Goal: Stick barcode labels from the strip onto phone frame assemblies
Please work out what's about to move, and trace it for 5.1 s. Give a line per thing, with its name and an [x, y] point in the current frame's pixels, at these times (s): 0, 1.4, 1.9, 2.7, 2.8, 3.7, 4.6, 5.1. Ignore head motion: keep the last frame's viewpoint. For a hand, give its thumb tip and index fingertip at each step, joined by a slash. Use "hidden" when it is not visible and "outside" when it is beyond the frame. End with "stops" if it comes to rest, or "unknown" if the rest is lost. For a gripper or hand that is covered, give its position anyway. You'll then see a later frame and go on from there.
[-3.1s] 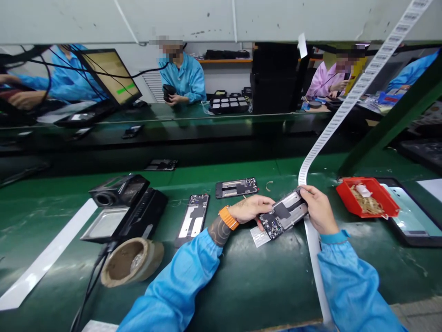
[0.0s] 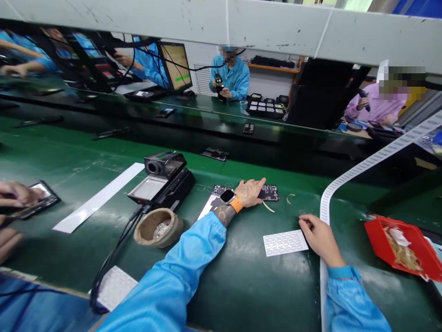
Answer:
black phone frame assembly: [254, 193] [292, 215] [297, 230] [292, 222] [293, 222] [298, 229] [292, 224] [287, 212]
thin tan backing strip: hidden hidden hidden hidden hidden [299, 226] [294, 234] [408, 245]
left hand: [262, 201]/[266, 180] [284, 196]/[310, 215] [309, 240]/[314, 229] [302, 211]/[305, 222] [303, 213]/[304, 222] [298, 208]/[309, 230] [291, 202]/[305, 220] [283, 193]/[299, 207]
right hand: [301, 221]/[298, 221] [305, 221]/[302, 212] [311, 217]/[327, 209] [307, 221]/[304, 217] [307, 221]/[305, 218] [303, 224]/[301, 225] [301, 224]/[299, 230] [420, 246]/[420, 254]

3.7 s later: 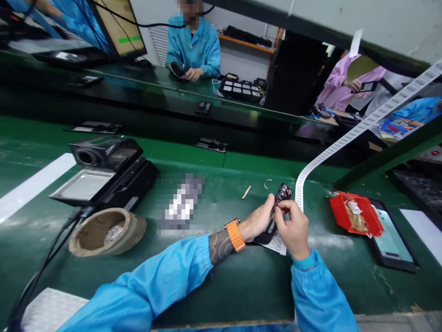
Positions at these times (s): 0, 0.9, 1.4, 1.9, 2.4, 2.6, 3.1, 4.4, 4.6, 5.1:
black phone frame assembly: [274, 214] [270, 209] [264, 198] [264, 201] [258, 200] [257, 200] [259, 205] stops
small white sticker sheet: [274, 243] [274, 243] [274, 243] [268, 240] [271, 215] stops
thin tan backing strip: [276, 210] [270, 219] [361, 215] hidden hidden hidden hidden hidden hidden hidden
left hand: [274, 194]/[284, 213] [268, 188]/[281, 204] [259, 180]/[275, 192] [262, 182]/[277, 200] [257, 182]/[270, 203] [256, 183]/[269, 203] [258, 187]/[270, 203] [260, 189]/[272, 205] stops
right hand: [279, 208]/[277, 209] [277, 209]/[276, 214] [369, 214]/[368, 220] [293, 229]/[301, 237] [272, 206]/[274, 202] [273, 205]/[276, 202] [276, 204]/[277, 201] [280, 205]/[277, 209] stops

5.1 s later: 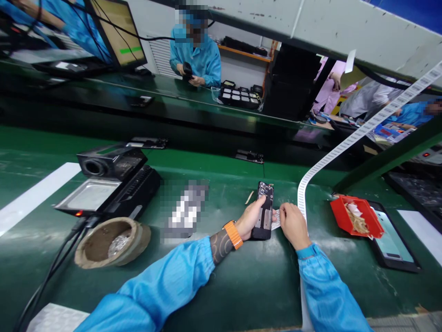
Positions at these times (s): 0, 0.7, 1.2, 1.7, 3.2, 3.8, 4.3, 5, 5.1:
small white sticker sheet: [275, 219] [279, 219] [279, 219] [279, 219] [279, 219] [279, 219] [279, 219] [278, 230] [279, 232]
right hand: [283, 209]/[280, 214] [286, 204]/[285, 210] [283, 206]/[283, 210] [282, 208]/[283, 208] [282, 208]/[283, 209] [282, 208]/[283, 209] [288, 206]/[289, 208] [284, 211]/[282, 215] [284, 211]/[282, 215]

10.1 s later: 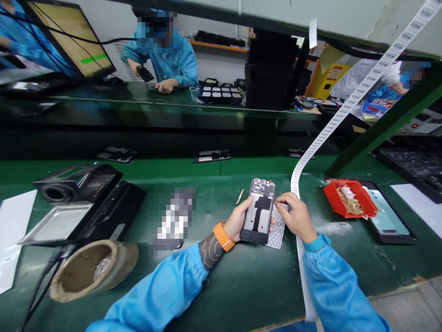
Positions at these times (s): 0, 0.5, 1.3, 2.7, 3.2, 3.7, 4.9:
black phone frame assembly: [258, 211] [258, 212] [252, 198] [238, 205] [264, 210] [262, 221] [258, 209]
small white sticker sheet: [277, 227] [279, 229] [271, 207] stops
left hand: [253, 195]/[275, 207] [255, 194]/[275, 205] [240, 180]/[261, 188] [232, 177]/[242, 194] [246, 179]/[269, 187] [256, 185]/[260, 182] [252, 186]/[248, 179]
right hand: [278, 203]/[276, 205] [276, 204]/[274, 208] [285, 198]/[288, 202] [251, 225]/[255, 230] [270, 207]/[272, 205] [264, 213]/[266, 215] [266, 214]/[273, 206]

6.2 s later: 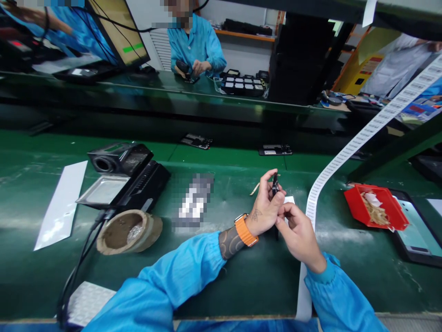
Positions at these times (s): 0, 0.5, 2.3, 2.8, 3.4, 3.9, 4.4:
black phone frame assembly: hidden hidden hidden [381, 152] [283, 141] [232, 195] [223, 200]
left hand: [283, 193]/[277, 172] [244, 162]/[278, 165] unknown
right hand: [275, 216]/[276, 217] [289, 203]/[286, 200] [304, 203]/[300, 196] unknown

